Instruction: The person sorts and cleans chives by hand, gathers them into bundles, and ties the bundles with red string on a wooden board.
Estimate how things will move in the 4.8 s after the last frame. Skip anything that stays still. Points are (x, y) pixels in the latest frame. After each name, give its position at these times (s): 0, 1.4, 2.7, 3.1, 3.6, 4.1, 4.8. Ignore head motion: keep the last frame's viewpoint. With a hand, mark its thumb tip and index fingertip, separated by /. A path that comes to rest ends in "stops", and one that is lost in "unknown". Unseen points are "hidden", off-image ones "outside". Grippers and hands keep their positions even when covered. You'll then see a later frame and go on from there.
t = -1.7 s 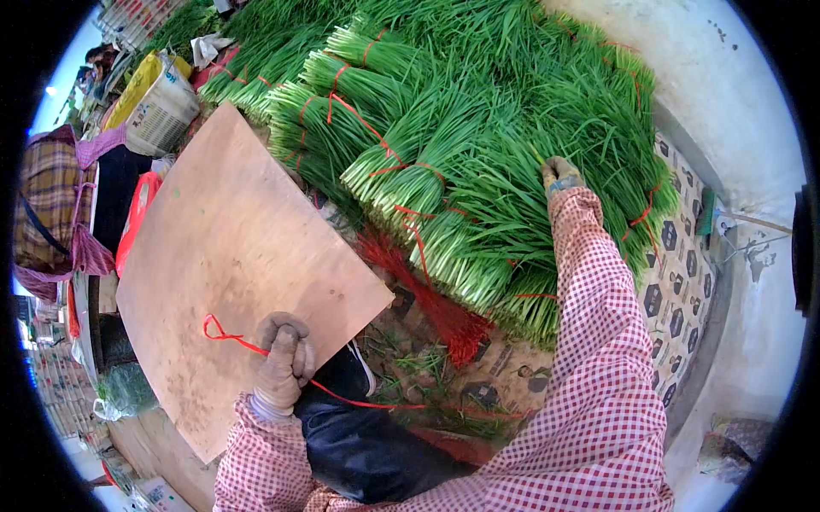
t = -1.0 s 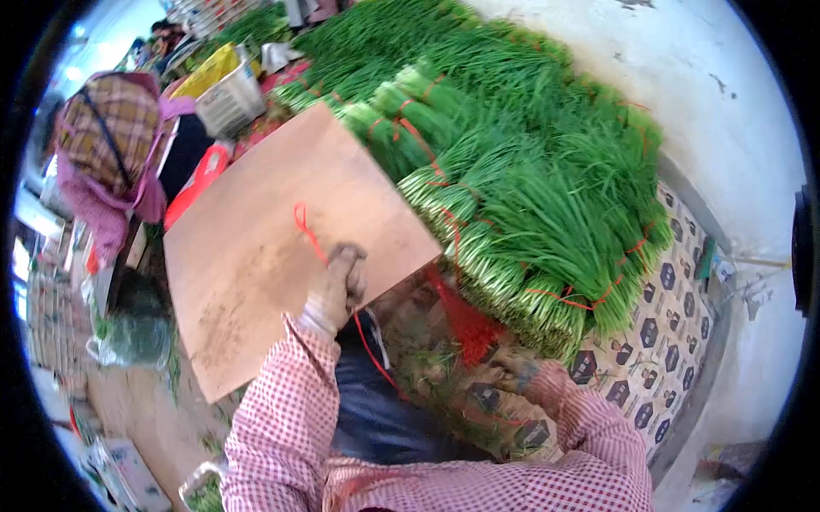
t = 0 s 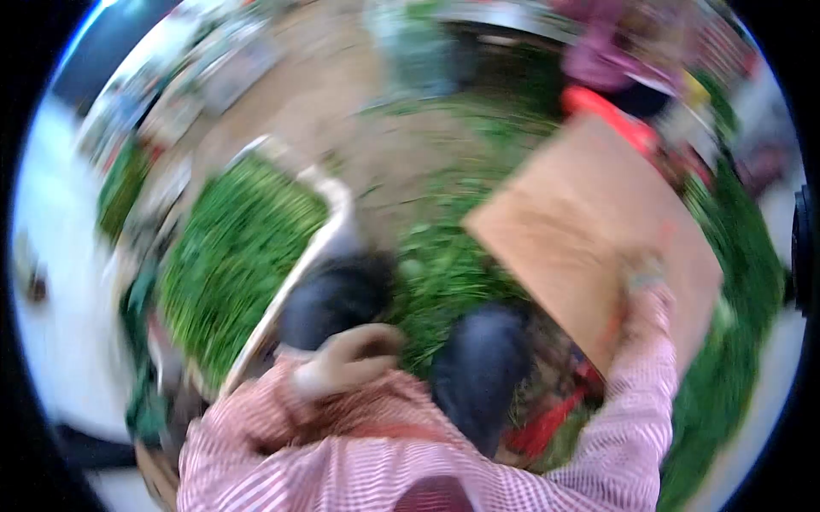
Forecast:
bunch of chives: hidden (169, 309) (177, 318) (183, 328) (168, 330) (166, 287) (321, 121)
left hand: (395, 363)/(403, 343) (195, 324)/(191, 321) (207, 339)/(205, 347) (201, 326)/(186, 321) (192, 306)/(186, 295) (195, 312)/(177, 292) (212, 257)/(196, 245)
right hand: (639, 280)/(660, 262) (186, 295)/(177, 292) (193, 318)/(173, 299) (201, 320)/(181, 298) (175, 348)/(147, 320) (180, 299)/(173, 269) (298, 2)/(299, 8)

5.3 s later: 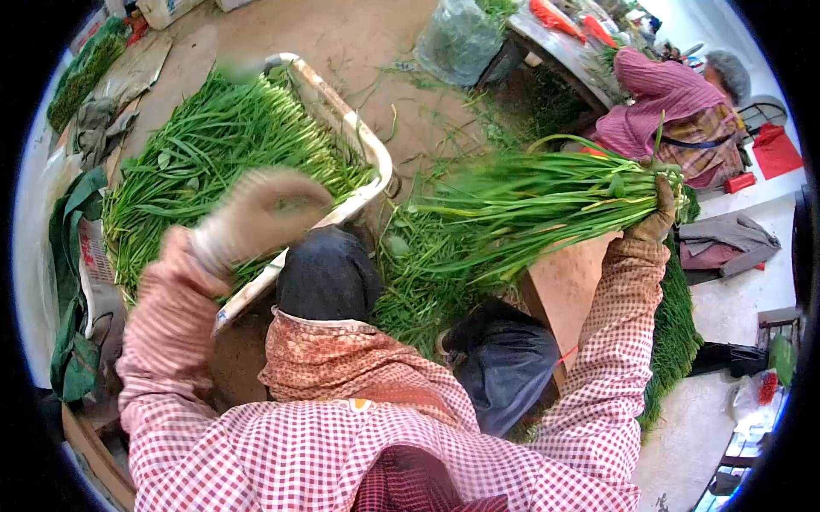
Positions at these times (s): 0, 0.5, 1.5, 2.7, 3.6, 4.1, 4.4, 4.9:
bunch of chives: (551, 205) (517, 277) (724, 213) (527, 307) (420, 337) (414, 333) stops
left hand: (311, 223)/(325, 203) (414, 210)/(482, 201) (658, 267)/(675, 242) (535, 263)/(530, 283) (362, 416)/(388, 382) (373, 414)/(378, 376) (372, 413)/(379, 370) (374, 409)/(379, 364)
right hand: (663, 180)/(653, 163) (555, 340)/(585, 298) (715, 245)/(712, 202) (462, 334)/(471, 316) (542, 270)/(520, 263) (542, 298)/(543, 278) (455, 312)/(484, 267) (545, 261)/(544, 245)

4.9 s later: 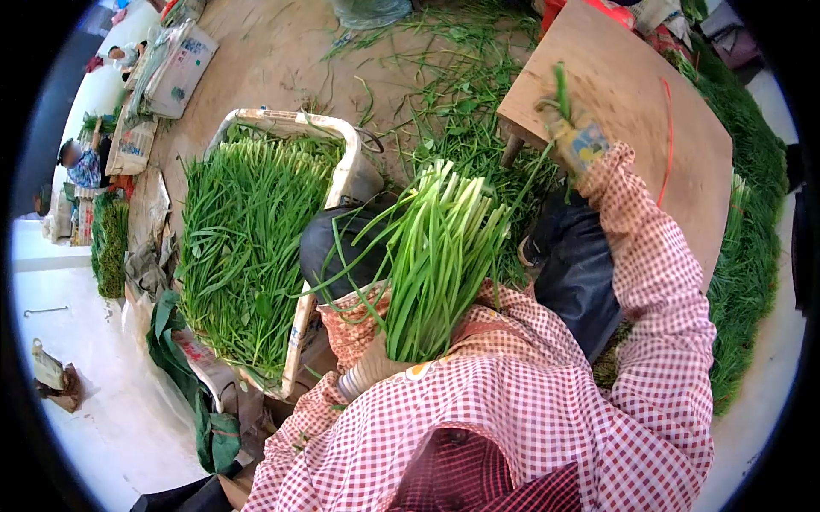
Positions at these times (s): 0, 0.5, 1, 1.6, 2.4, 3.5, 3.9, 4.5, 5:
bunch of chives: (433, 271) (439, 273) (454, 280) (434, 289) (378, 294) (390, 275) (379, 272) (382, 273) (371, 274)
left hand: (433, 361)/(427, 313) (435, 358)/(427, 308) (448, 360)/(435, 305) (425, 341)/(432, 302) (367, 406)/(378, 355) (393, 371)/(398, 319) (395, 375)/(391, 332) stops
right hand: (532, 118)/(526, 103) (467, 226)/(457, 178) (482, 140)/(480, 137) (424, 224)/(431, 211) (500, 117)/(507, 114) (473, 215)/(464, 196) (535, 157)/(526, 155) (457, 228)/(453, 220) (529, 103)/(528, 98)

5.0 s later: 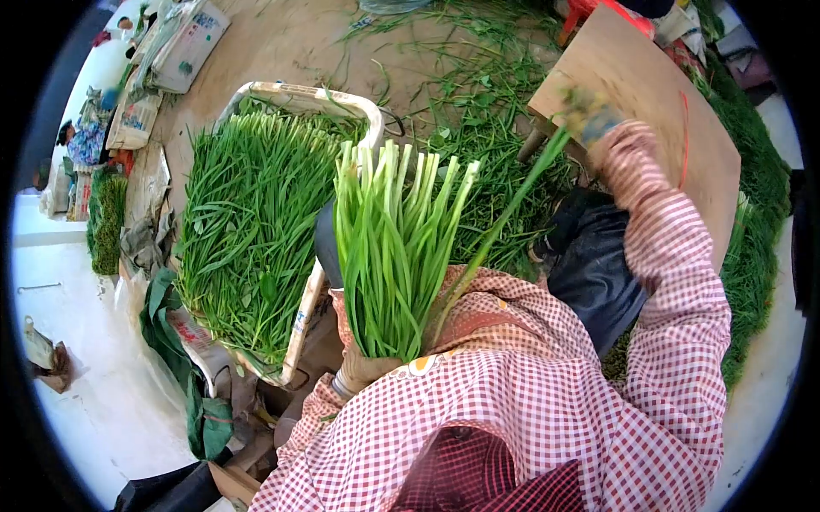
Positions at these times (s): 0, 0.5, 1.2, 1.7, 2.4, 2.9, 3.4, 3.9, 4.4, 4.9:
bunch of chives: (392, 259) (411, 256) (437, 258) (435, 258) (441, 231) (443, 263) (459, 266) (449, 268) (436, 280) (324, 271)
left hand: (415, 367)/(405, 320) (424, 362)/(410, 312) (431, 357)/(410, 295) (429, 352)/(408, 294) (431, 272)/(420, 232) (418, 259)/(404, 218) (440, 355)/(419, 297) (439, 357)/(414, 295) (424, 374)/(399, 310) (364, 384)/(346, 328)
right hand: (557, 101)/(556, 96) (454, 210)/(460, 198) (482, 177)/(473, 153) (465, 190)/(458, 171) (467, 177)/(474, 171) (464, 227)/(467, 219) (558, 100)/(556, 91) (489, 190)/(486, 176) (495, 80)/(501, 70) (488, 157)/(467, 163)

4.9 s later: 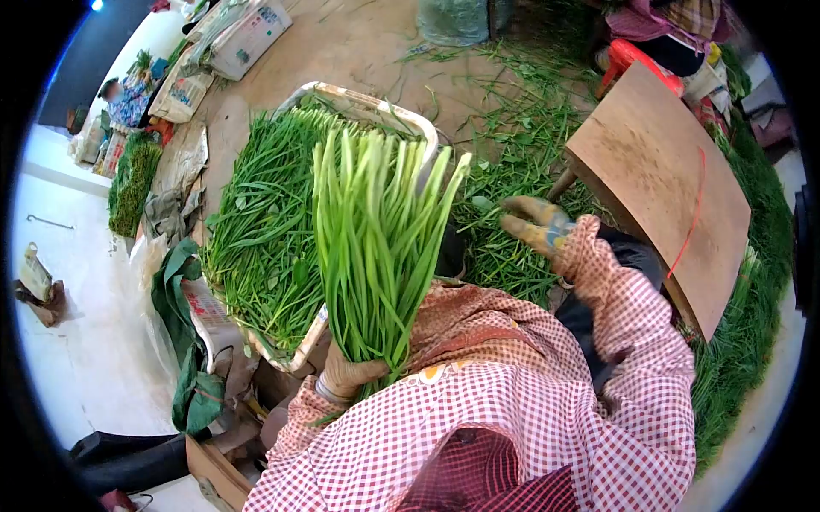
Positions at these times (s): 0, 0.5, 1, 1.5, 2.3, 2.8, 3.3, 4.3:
bunch of chives: (374, 256) (513, 277) (529, 283) (504, 288) (490, 277) stops
left hand: (391, 367)/(382, 314) (452, 342)/(447, 297) (483, 354)/(510, 299) (497, 339)/(486, 284) (462, 318)/(467, 291) (450, 304)/(462, 285) (459, 315)/(459, 284) (474, 324)/(462, 281)
right hand: (532, 181)/(512, 186) (571, 178)/(525, 171) (556, 183)/(523, 183) (523, 248)/(520, 219) (607, 148)/(600, 151) (543, 240)/(544, 218) (520, 235)/(520, 232) (506, 248)/(506, 233)

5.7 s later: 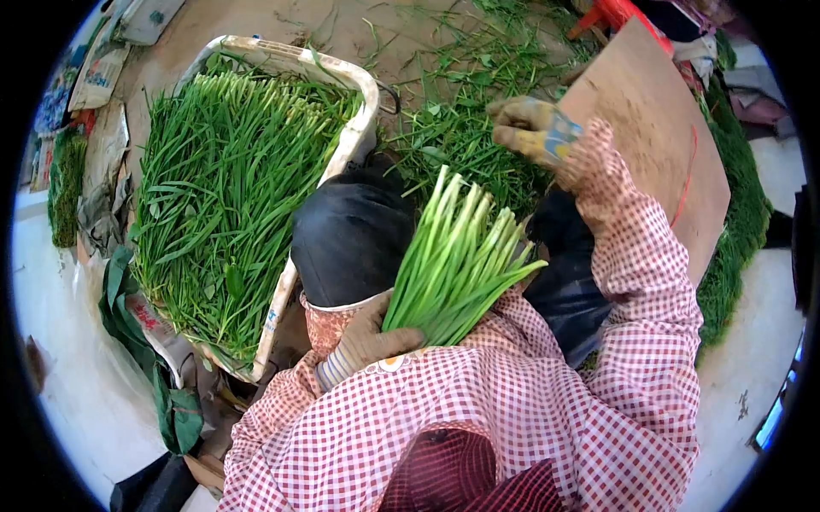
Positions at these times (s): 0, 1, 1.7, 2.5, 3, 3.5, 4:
bunch of chives: (448, 269) (487, 302) (477, 291) (472, 278) (464, 288) (481, 302) (508, 303)
left hand: (424, 339)/(414, 292) (438, 361)/(439, 288) (454, 353)/(437, 289) (442, 336)/(441, 286) (428, 358)/(432, 292) (441, 337)/(436, 250) (521, 350)/(532, 334)
right hand: (517, 107)/(520, 109) (560, 215)/(501, 176) (543, 268)/(525, 234) (580, 51)/(562, 50) (569, 220)/(514, 214) (543, 194)/(518, 187) (519, 184)/(497, 187)

